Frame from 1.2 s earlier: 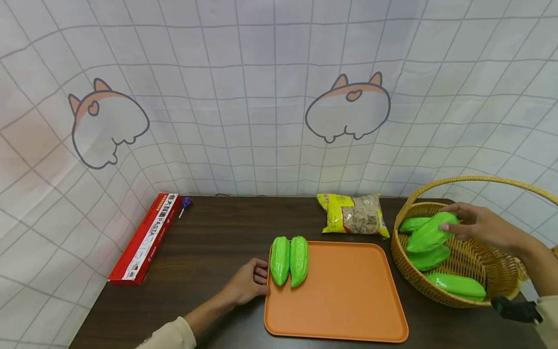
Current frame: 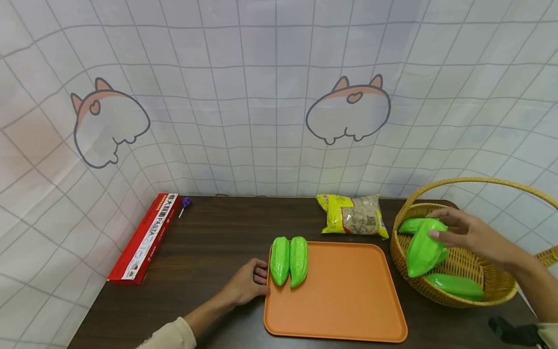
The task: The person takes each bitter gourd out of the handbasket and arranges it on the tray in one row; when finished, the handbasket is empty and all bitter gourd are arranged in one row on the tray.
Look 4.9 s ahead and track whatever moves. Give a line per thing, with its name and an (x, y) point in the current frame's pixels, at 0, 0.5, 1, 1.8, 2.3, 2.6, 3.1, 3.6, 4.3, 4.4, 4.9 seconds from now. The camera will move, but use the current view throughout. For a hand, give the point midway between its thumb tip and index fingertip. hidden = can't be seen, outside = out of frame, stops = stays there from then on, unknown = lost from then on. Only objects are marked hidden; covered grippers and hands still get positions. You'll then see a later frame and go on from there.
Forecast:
green bitter gourd: (425, 247) (421, 256) (402, 262) (373, 267) (357, 268) (351, 267) (340, 267) (330, 265) (322, 262) stops
right hand: (425, 222) (413, 227) (394, 230) (364, 238) (350, 241) (344, 239) (335, 242) (326, 240) (318, 237) stops

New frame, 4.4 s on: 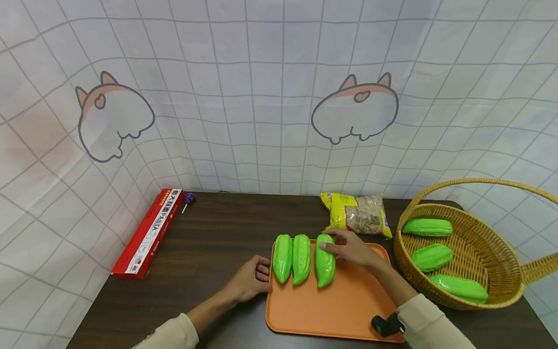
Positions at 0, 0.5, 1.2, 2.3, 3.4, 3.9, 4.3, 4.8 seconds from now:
right hand: (320, 235) (318, 235) (317, 237) (327, 233) (393, 224) (423, 219) (428, 225) (426, 239)

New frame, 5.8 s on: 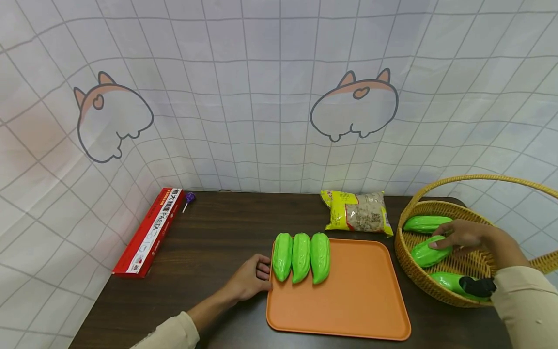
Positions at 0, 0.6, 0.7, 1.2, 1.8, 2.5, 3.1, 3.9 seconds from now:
green bitter gourd: (431, 251) (430, 247) (430, 244) (434, 244) (436, 242) (440, 247) (437, 255) (425, 265)
right hand: (426, 237) (425, 233) (426, 230) (430, 229) (430, 225) (433, 225) (428, 230) (416, 239)

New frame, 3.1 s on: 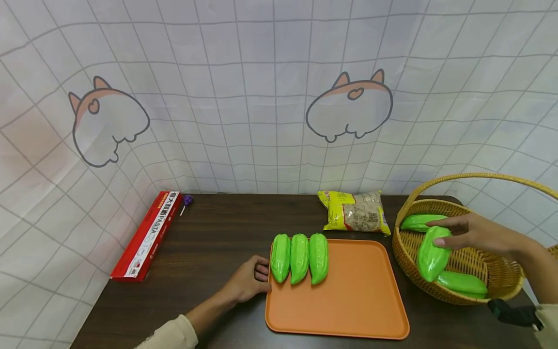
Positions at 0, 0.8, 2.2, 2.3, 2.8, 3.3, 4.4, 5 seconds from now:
green bitter gourd: (433, 254) (422, 263) (376, 268) (374, 267) (361, 265) (350, 262) (340, 261) (340, 262)
right hand: (424, 229) (413, 238) (366, 240) (364, 240) (353, 238) (343, 236) (333, 238) (335, 237)

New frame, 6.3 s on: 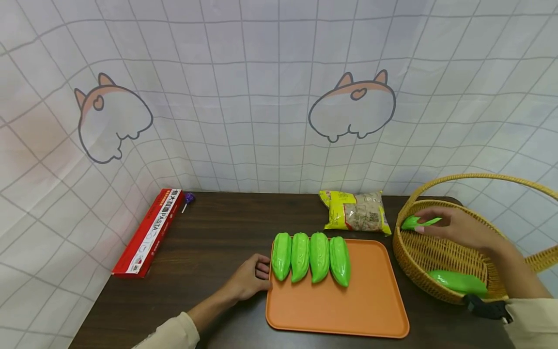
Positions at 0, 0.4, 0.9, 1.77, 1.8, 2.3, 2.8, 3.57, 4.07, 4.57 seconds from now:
green bitter gourd: (417, 223) (417, 223) (426, 222) (424, 225) (424, 225) (424, 229) (428, 233) (432, 227) (436, 226) (444, 229)
right hand: (410, 221) (426, 214) (430, 214) (425, 222) (425, 222) (428, 229) (434, 232) (433, 225) (438, 219) (445, 218)

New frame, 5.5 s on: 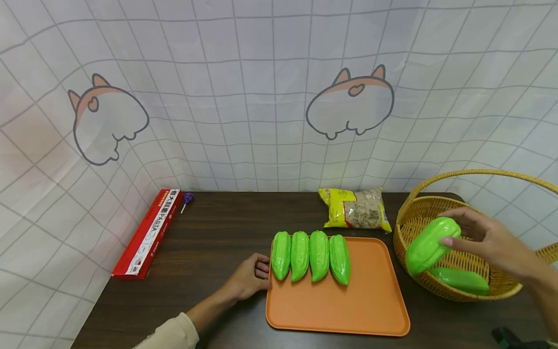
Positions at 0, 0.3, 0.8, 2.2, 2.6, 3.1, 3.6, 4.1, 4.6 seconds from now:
green bitter gourd: (432, 245) (423, 254) (397, 256) (364, 261) (362, 260) stops
right hand: (433, 227) (420, 227) (394, 227) (357, 238) (354, 237) (352, 237) stops

